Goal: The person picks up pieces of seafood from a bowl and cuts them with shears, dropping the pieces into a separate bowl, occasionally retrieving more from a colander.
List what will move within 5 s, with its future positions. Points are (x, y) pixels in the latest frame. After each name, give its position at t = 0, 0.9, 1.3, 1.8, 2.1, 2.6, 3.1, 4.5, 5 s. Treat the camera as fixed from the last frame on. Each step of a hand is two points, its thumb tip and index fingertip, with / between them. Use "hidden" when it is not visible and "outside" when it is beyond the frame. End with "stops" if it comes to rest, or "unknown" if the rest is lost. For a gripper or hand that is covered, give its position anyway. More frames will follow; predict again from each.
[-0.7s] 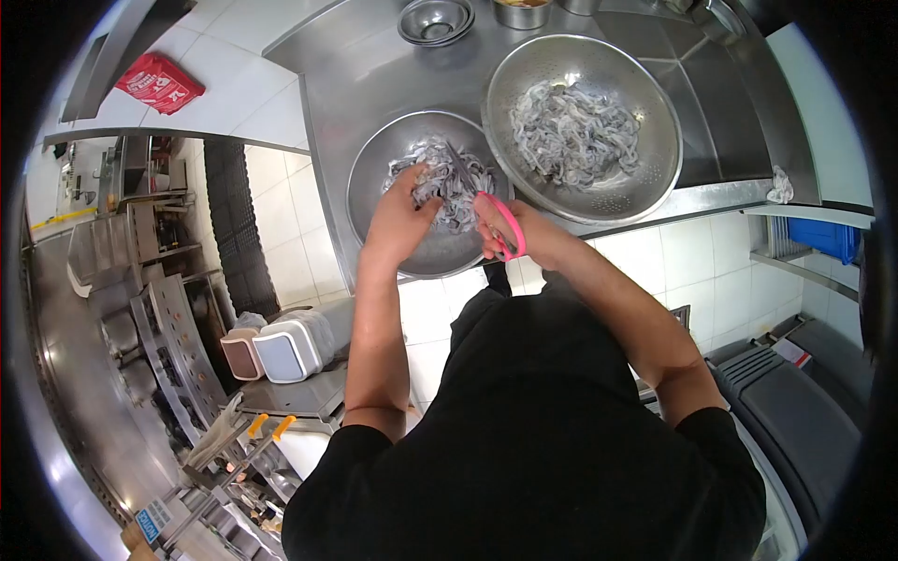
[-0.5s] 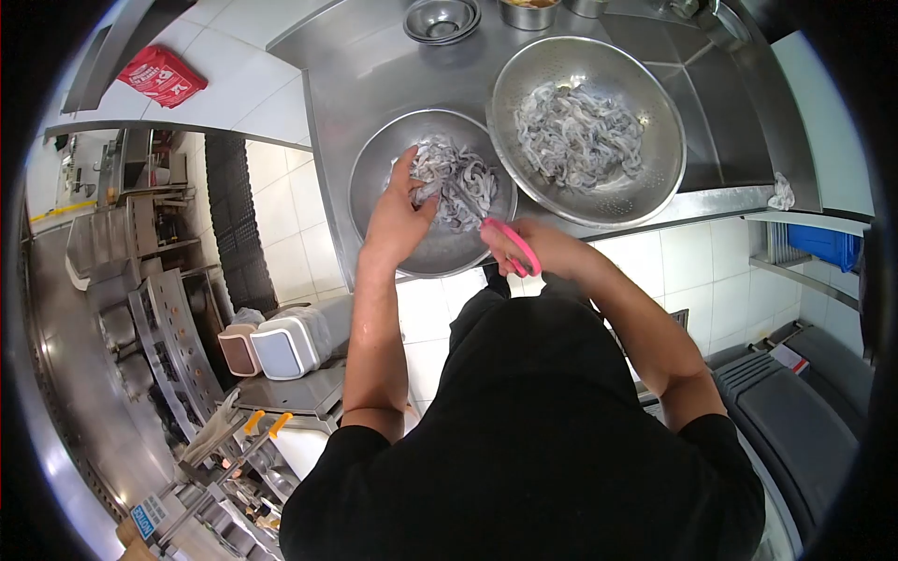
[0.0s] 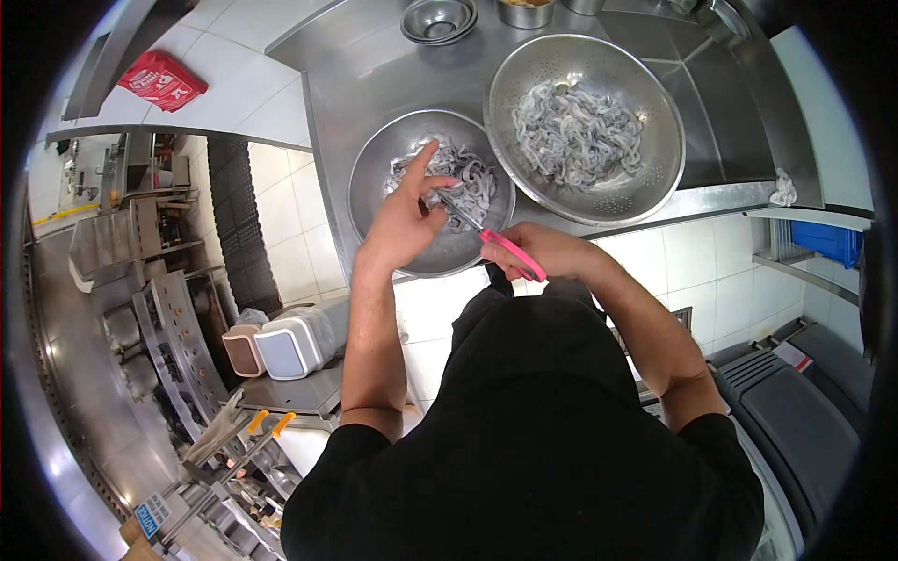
pink-handled kitchen shears: (487, 234) (495, 222) (495, 225) (499, 220) (496, 221) (493, 223) (490, 223) (698, 220) (715, 214)
grey-white seafood strip: (435, 198) (441, 166) (441, 169) (471, 183) (467, 189) (462, 197) (466, 207) hidden hidden
left hand: (436, 212)/(432, 146) (452, 175)/(440, 167) (444, 180)/(435, 169) (468, 196)/(464, 187) (465, 198)/(465, 194) (462, 201)/(463, 201) (463, 212)/(462, 208) (601, 161)/(602, 148) (598, 152)/(596, 143)
right hand: (479, 252)/(509, 273) (484, 248)/(496, 260) (483, 253)/(499, 254) (481, 248)/(511, 235) (481, 251)/(517, 247) (476, 248)/(513, 248) (474, 242)/(504, 249) (709, 214)/(685, 253) (723, 211)/(701, 248)

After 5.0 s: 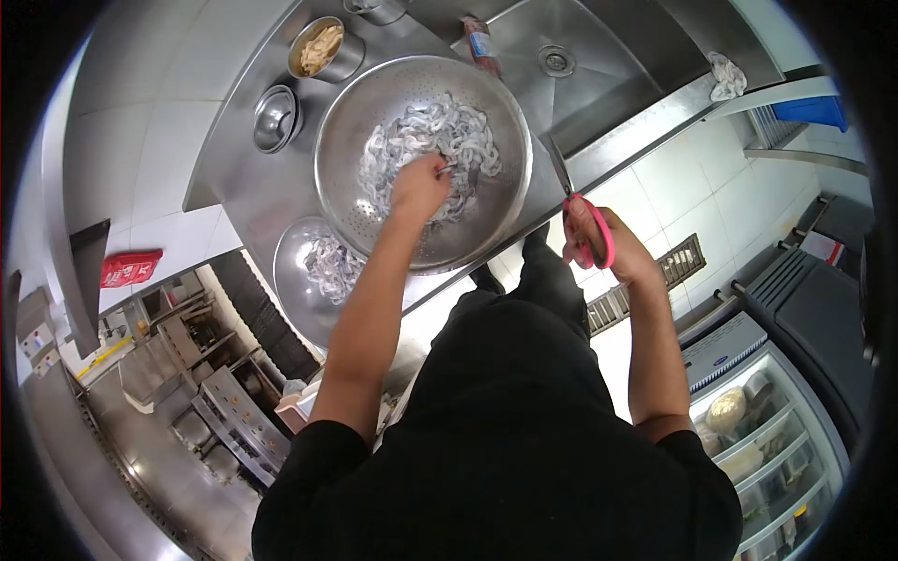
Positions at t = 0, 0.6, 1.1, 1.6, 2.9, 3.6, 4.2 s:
pink-handled kitchen shears: (574, 199) (561, 167) (467, 240) (373, 271) (307, 309) (341, 319) (346, 307)
grey-white seafood strip: (445, 168) (409, 179) (370, 193) (330, 234) (329, 285) (310, 307) (303, 297)
left hand: (445, 176)/(441, 166) (427, 202)/(421, 183) (369, 202)/(370, 184) (332, 246)/(334, 230) (332, 297)/(325, 286) (316, 314)/(282, 276) (314, 297)/(280, 278)
right hand: (574, 196)/(574, 246) (558, 167)/(571, 217) (461, 242)/(478, 282) (367, 259)/(384, 299) (294, 304)/(330, 320) (334, 331)/(379, 337) (344, 327)/(375, 326)

